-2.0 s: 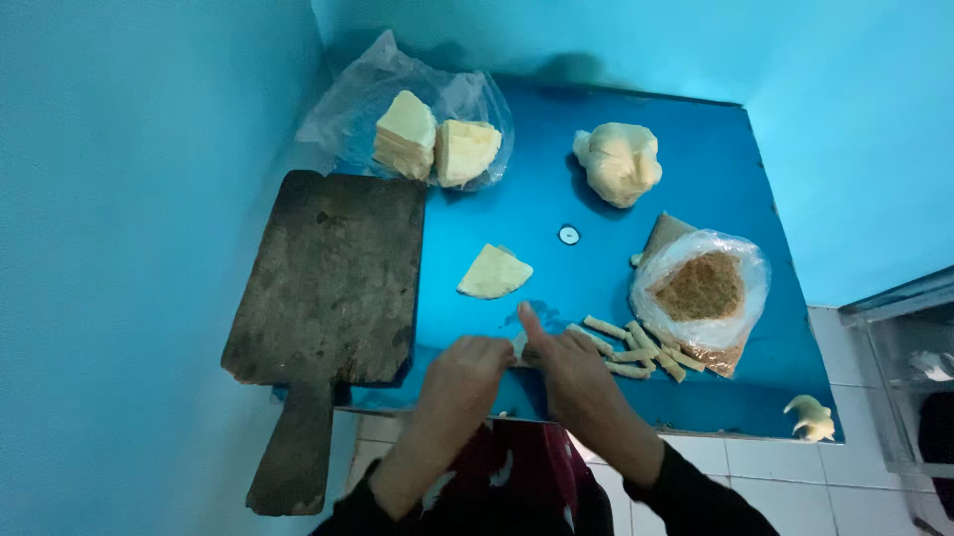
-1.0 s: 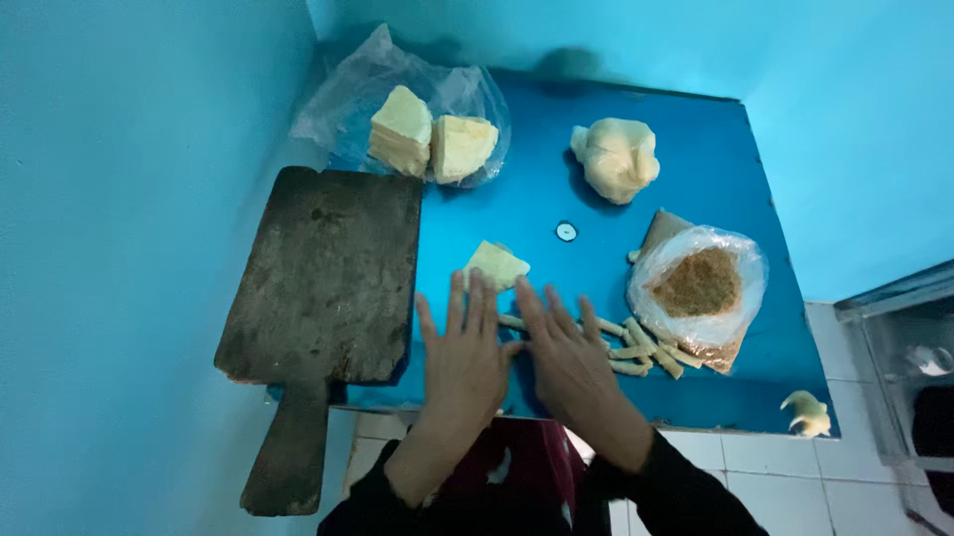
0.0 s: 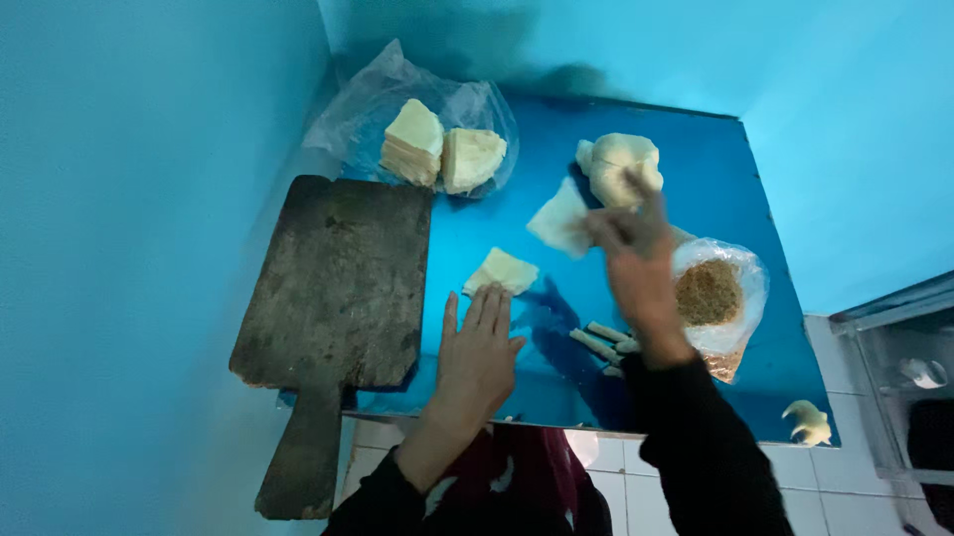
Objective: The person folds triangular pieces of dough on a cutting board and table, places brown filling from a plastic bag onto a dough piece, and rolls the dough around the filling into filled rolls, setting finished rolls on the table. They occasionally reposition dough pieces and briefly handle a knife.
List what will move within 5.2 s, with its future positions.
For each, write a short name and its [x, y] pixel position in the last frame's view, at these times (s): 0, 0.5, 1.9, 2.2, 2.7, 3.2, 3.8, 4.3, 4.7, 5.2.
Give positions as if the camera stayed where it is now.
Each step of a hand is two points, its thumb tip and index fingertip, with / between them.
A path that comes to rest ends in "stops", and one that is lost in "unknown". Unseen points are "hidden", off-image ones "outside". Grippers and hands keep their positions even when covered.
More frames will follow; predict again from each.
triangular dough wrapper / filled roll: [560, 220] [539, 352] [539, 372] [543, 367] [540, 375] [528, 367] [537, 368] [533, 368] [534, 359] [530, 355]
left hand: [519, 337]/[504, 291] [524, 391]/[526, 371] [509, 395]/[518, 382] [512, 400]/[520, 383] [510, 398]/[511, 381] [512, 391]/[507, 381] [504, 382]/[506, 374] [522, 403]/[525, 379] [515, 380]/[521, 373] [520, 374]/[520, 371]
right hand: [594, 226]/[624, 180] [606, 357]/[606, 305] [560, 365]/[532, 337] [663, 316]/[644, 281] [688, 298]/[705, 258] [527, 380]/[529, 320] [580, 390]/[560, 336] [579, 391]/[551, 342] [550, 389]/[545, 319] [547, 380]/[545, 322]

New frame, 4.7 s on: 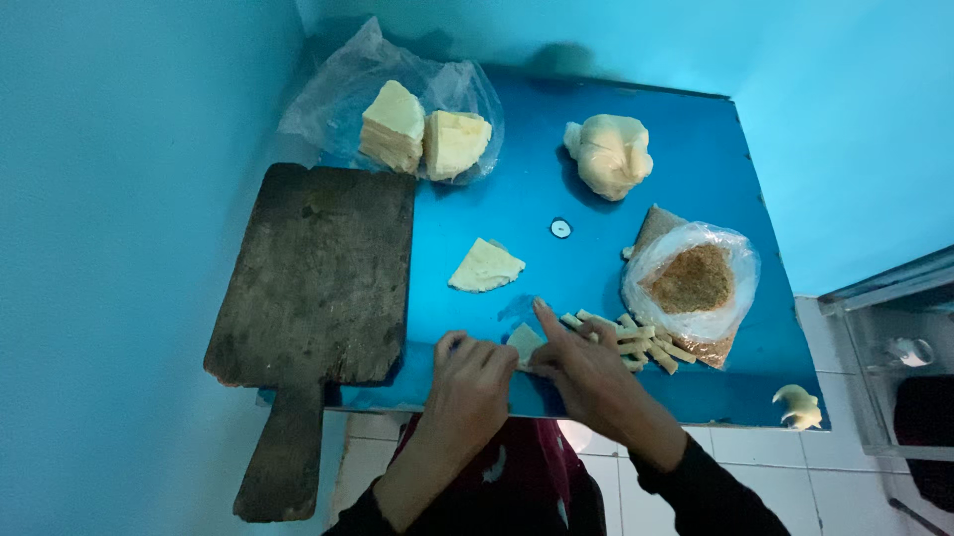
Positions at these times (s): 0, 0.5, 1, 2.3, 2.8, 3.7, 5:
triangular dough wrapper / filled roll: [523, 347] [522, 343] [521, 341] hidden [582, 327] stops
triangular dough wrapper / filled roll: [486, 266] [486, 266] [486, 266] [474, 264] [515, 352] [523, 355] [512, 355]
left hand: [505, 368]/[510, 361] [510, 363]/[510, 359] [493, 365]/[501, 356] [500, 328]/[491, 290] [482, 349]/[487, 319] [503, 388]/[505, 372] [487, 371]/[484, 367]
right hand: [540, 377]/[534, 306] [537, 368]/[534, 310] [541, 360]/[534, 308] [492, 270]/[490, 214] [530, 371]/[532, 299] [556, 346]/[543, 319] [521, 370]/[516, 315]

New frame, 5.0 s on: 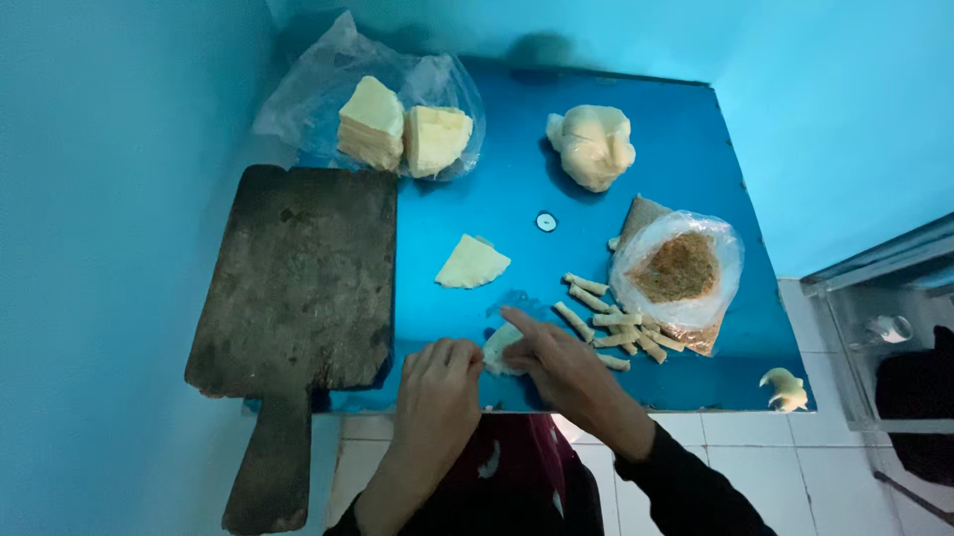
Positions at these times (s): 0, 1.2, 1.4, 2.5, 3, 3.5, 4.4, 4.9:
triangular dough wrapper / filled roll: [502, 350] [513, 345] [513, 342] [508, 333] [507, 330] [508, 335] [574, 317] [574, 317]
left hand: [478, 367]/[475, 363] [504, 383]/[508, 364] [500, 371]/[503, 363] [490, 331]/[495, 330] [488, 327]/[488, 339] [488, 338]/[489, 334] [475, 346]/[454, 303] [494, 328]/[479, 286]
right hand: [512, 364]/[504, 309] [549, 368]/[519, 314] [543, 383]/[521, 318] [519, 343]/[510, 267] [518, 337]/[519, 251] [516, 346]/[512, 276] [590, 332]/[586, 255] [474, 263]/[473, 200]

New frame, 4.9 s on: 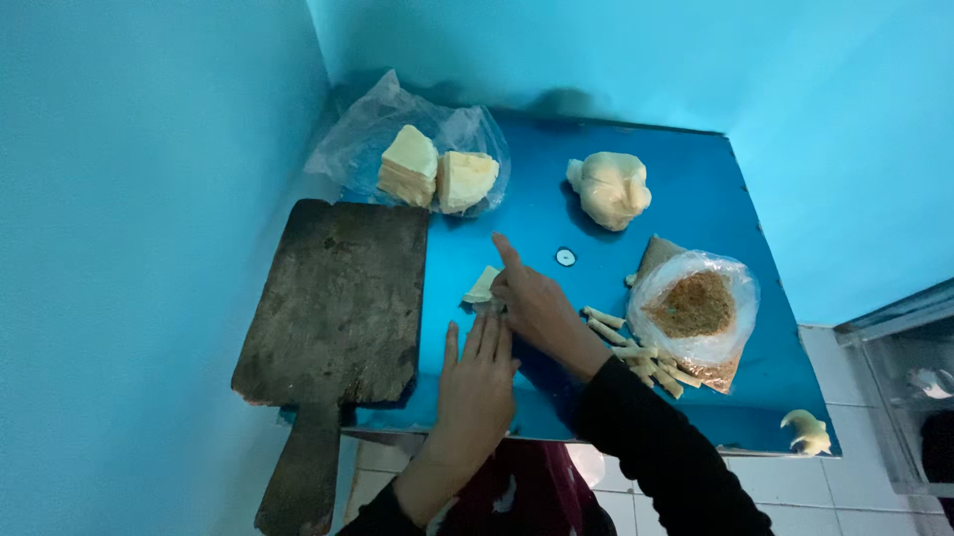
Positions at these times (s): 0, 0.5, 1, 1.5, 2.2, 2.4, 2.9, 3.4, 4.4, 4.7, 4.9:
triangular dough wrapper / filled roll: [484, 287] [490, 283] [568, 249] [540, 393] stops
left hand: [515, 362]/[502, 320] [520, 346]/[502, 298] [507, 349]/[498, 305] [525, 439]/[522, 401] [527, 457]/[525, 413] [525, 456]/[525, 417] [526, 455]/[523, 420] [513, 414]/[498, 409] [514, 413]/[505, 388] stops
right hand: [498, 298]/[499, 239] [504, 279]/[515, 256] [584, 265]/[610, 226] [780, 465]/[758, 399] [817, 508]/[794, 477] [737, 450]/[703, 421] [571, 392]/[536, 360] [693, 311]/[705, 274] [555, 402]/[545, 360] [566, 406]/[543, 356] [593, 416]/[567, 352]

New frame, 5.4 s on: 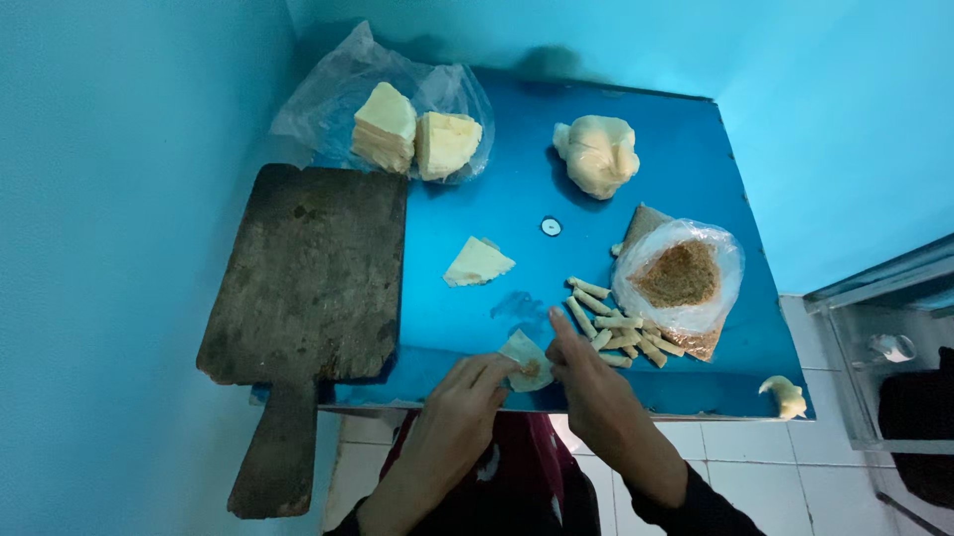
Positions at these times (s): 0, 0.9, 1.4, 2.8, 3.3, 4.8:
triangular dough wrapper / filled roll: [526, 363] [517, 349] [513, 352] [511, 334] hidden hidden
triangular dough wrapper / filled roll: [477, 262] [477, 262] [477, 262] [477, 262] [465, 263] [524, 350]
left hand: [503, 396]/[510, 368] [502, 370]/[505, 367] [508, 357]/[498, 361] [498, 364]/[472, 311] [492, 332]/[476, 289] [498, 389]/[505, 368]
right hand: [564, 374]/[559, 312] [532, 365]/[522, 291] [527, 367]/[535, 286] [527, 355]/[527, 288] [488, 278]/[475, 216] [556, 339]/[534, 308]

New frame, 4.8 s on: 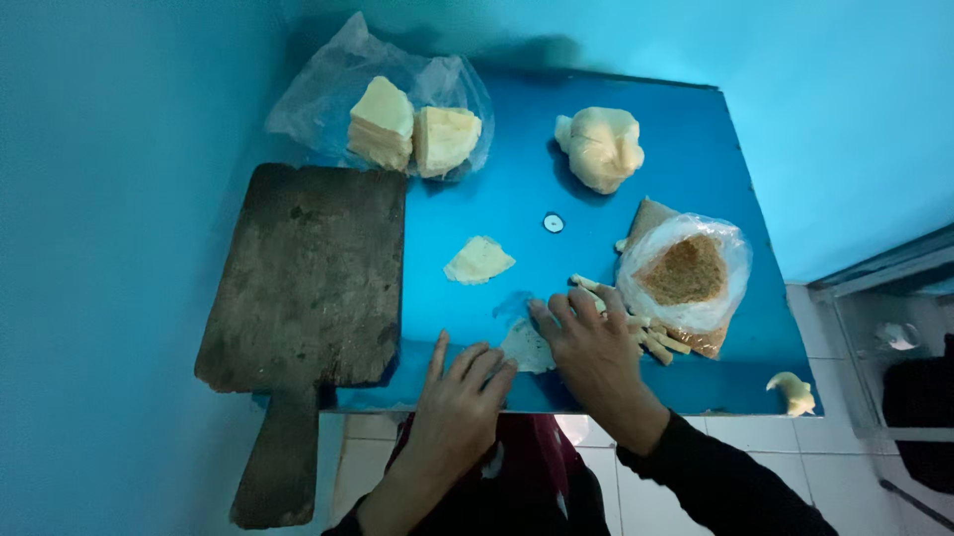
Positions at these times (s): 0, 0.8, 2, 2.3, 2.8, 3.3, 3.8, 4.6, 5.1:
triangular dough wrapper / filled roll: [526, 347] [524, 348] [521, 349] [525, 346] [517, 339] [522, 340] [517, 333] [514, 319] hidden
left hand: [501, 386]/[508, 365] [497, 378]/[486, 352] [496, 362]/[492, 360] [503, 366]/[500, 344] [503, 362]/[511, 355] [507, 359]/[510, 346] [501, 341]/[505, 338] [524, 358]/[509, 307] [460, 287]/[461, 252]
right hand: [559, 335]/[536, 304] [660, 272]/[685, 245] [562, 363]/[531, 313] [563, 368]/[530, 309] [536, 366]/[518, 302] [536, 365]/[526, 299] [527, 349]/[520, 278] [532, 368]/[524, 308] [603, 313]/[614, 253]

